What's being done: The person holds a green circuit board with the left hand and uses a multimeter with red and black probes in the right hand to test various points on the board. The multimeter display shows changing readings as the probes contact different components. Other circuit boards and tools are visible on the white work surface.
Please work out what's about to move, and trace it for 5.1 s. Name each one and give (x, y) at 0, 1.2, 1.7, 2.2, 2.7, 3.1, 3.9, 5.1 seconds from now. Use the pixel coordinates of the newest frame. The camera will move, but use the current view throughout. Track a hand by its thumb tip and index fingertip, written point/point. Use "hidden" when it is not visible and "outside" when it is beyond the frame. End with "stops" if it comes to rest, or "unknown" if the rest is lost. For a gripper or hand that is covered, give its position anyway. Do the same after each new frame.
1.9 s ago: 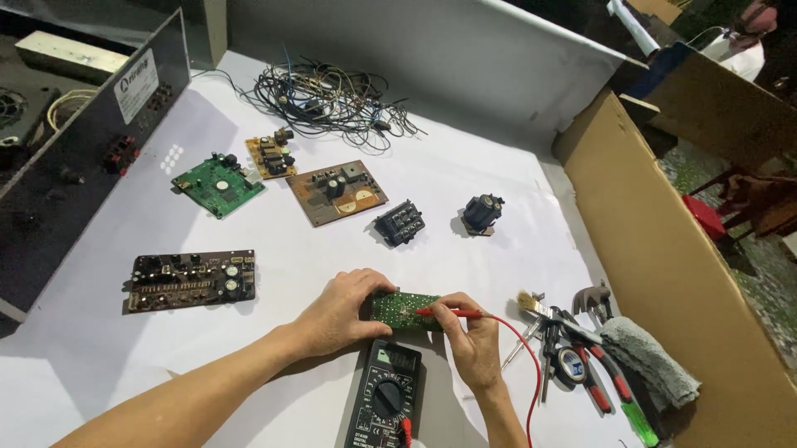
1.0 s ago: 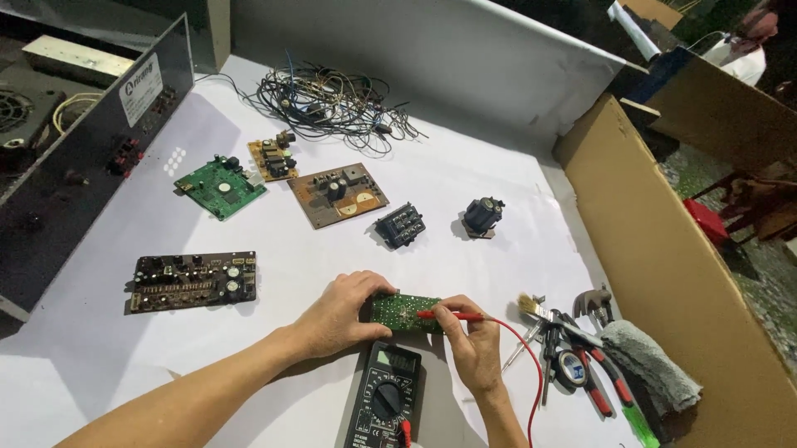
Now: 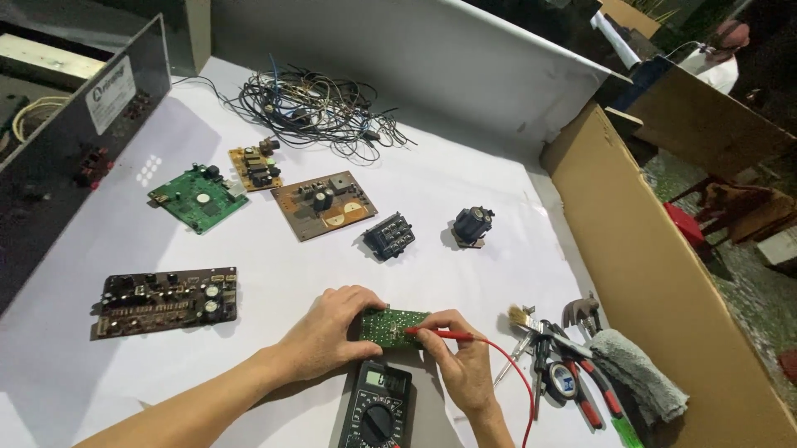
red multimeter probe: (441, 333) (432, 345) stops
right hand: (421, 329)/(418, 329) (412, 338)/(410, 337) (408, 340)/(406, 340) stops

